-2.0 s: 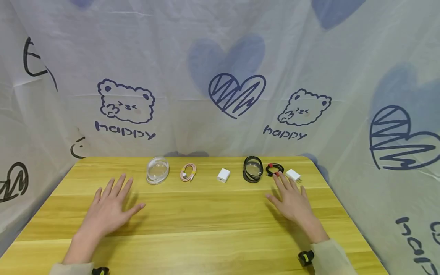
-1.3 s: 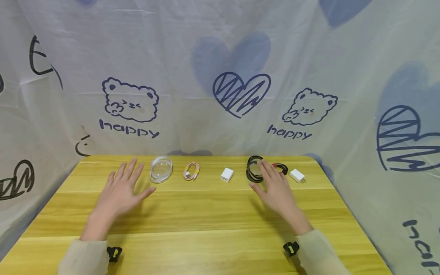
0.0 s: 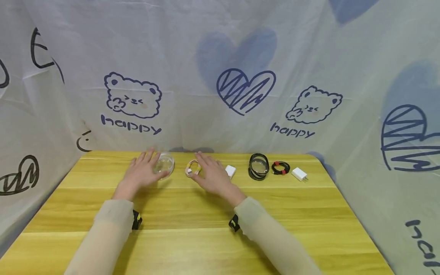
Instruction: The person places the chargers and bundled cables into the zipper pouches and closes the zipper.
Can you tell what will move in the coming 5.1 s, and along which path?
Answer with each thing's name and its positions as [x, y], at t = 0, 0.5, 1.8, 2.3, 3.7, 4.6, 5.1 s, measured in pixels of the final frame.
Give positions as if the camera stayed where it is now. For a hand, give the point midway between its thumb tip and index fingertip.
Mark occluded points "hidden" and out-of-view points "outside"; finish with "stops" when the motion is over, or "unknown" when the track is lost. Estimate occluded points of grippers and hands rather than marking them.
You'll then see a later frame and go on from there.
clear zipper pouch with white trim: [164, 165] [164, 165] [166, 170] [169, 176] [176, 194] [178, 192] [181, 192]
coiled pink cable: [193, 168] hidden [191, 173] [194, 180] [202, 198] [204, 197] [205, 191]
left hand: [166, 159] [168, 160] [169, 167] [171, 173] [180, 186] stops
right hand: [193, 162] [182, 167] [188, 167] [190, 175] [200, 195] [202, 194] [201, 188]

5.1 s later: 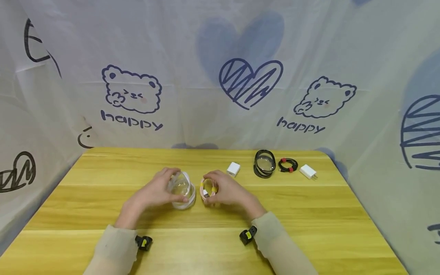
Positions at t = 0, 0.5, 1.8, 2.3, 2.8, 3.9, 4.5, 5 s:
clear zipper pouch with white trim: [181, 191] [184, 192] [192, 196] [193, 197] stops
coiled pink cable: [208, 189] [205, 189] [205, 194] [203, 195] [202, 196] [201, 199] stops
right hand: [204, 186] [201, 184] [201, 190] [199, 190] [196, 191] [195, 194] [200, 195] [198, 197]

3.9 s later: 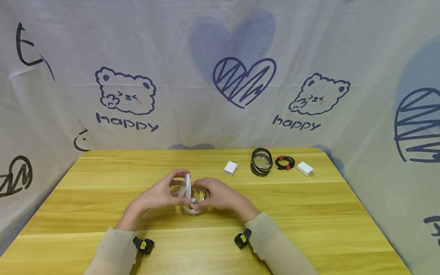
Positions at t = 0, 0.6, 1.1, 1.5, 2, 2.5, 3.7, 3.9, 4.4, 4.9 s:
right hand: [192, 194] [197, 195] [195, 197] [197, 189] [208, 169] [223, 161] [227, 166] [228, 167] [227, 168] [223, 167]

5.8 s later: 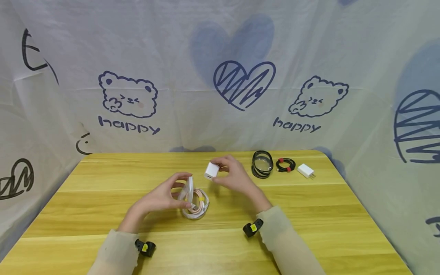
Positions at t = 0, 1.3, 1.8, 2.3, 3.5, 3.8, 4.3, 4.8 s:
white charger: [212, 170] [196, 197] [195, 197] [194, 198] [196, 199] [197, 199] [199, 199] [198, 195]
left hand: [191, 186] [192, 186] [194, 186] [198, 191] [200, 200] [199, 199] [197, 201] [191, 195]
right hand: [211, 169] [195, 195] [197, 192] [207, 185] stops

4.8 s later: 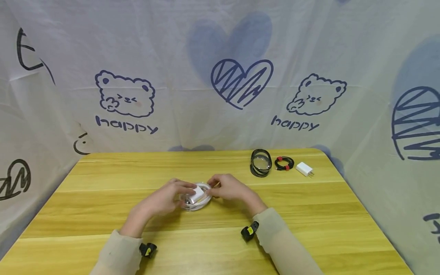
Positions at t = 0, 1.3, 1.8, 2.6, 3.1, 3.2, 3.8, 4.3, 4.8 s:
right hand: [206, 186] [206, 184] [208, 188] [209, 188] [210, 188] [210, 189] [213, 193] [213, 192] [210, 189]

